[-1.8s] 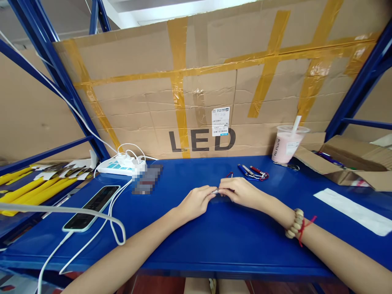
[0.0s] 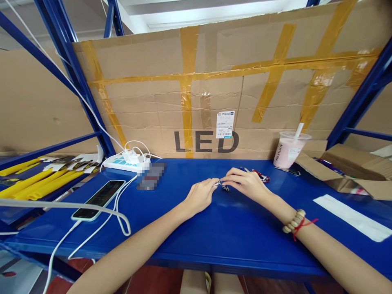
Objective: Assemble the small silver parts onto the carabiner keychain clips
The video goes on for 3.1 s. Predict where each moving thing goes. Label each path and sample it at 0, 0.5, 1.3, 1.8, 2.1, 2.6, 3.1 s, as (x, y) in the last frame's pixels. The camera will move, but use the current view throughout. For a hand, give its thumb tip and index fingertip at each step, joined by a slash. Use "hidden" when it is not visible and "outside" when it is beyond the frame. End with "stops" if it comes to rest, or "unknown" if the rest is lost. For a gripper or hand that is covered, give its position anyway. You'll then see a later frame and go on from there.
right hand: (225, 181)/(221, 181) (226, 181)/(222, 183) (224, 184)/(222, 185) (224, 185)/(222, 185) (224, 186)/(222, 186) (222, 185)/(222, 188) (218, 188)/(222, 192)

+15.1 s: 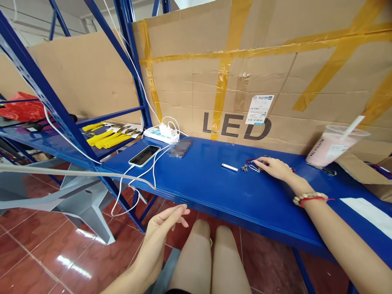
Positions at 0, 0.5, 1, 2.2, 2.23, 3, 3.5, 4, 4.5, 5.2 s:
left hand: (183, 208)/(187, 211) (193, 213)/(194, 220) (176, 202)/(180, 207) (179, 209)/(183, 212) (180, 210)/(183, 211) (183, 209)/(184, 214) (184, 210)/(186, 214) (185, 211)/(188, 213) (187, 213)/(190, 220) (190, 218)/(192, 221)

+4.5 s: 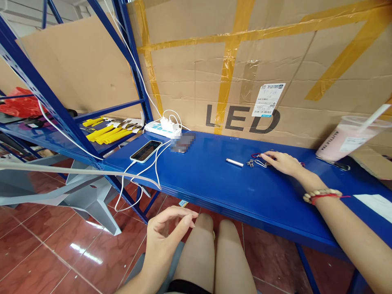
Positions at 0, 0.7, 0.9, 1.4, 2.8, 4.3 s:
left hand: (191, 213)/(194, 220) (195, 218)/(197, 221) (198, 217)/(199, 220) (201, 217)/(201, 219) (189, 200)/(193, 195) (188, 202)/(189, 195)

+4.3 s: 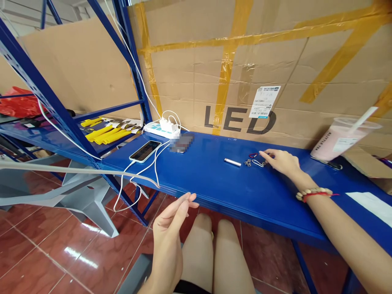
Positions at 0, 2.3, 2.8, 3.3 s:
right hand: (261, 152)/(262, 155) (165, 217)/(167, 235) (165, 207)/(157, 223) (170, 203)/(171, 221)

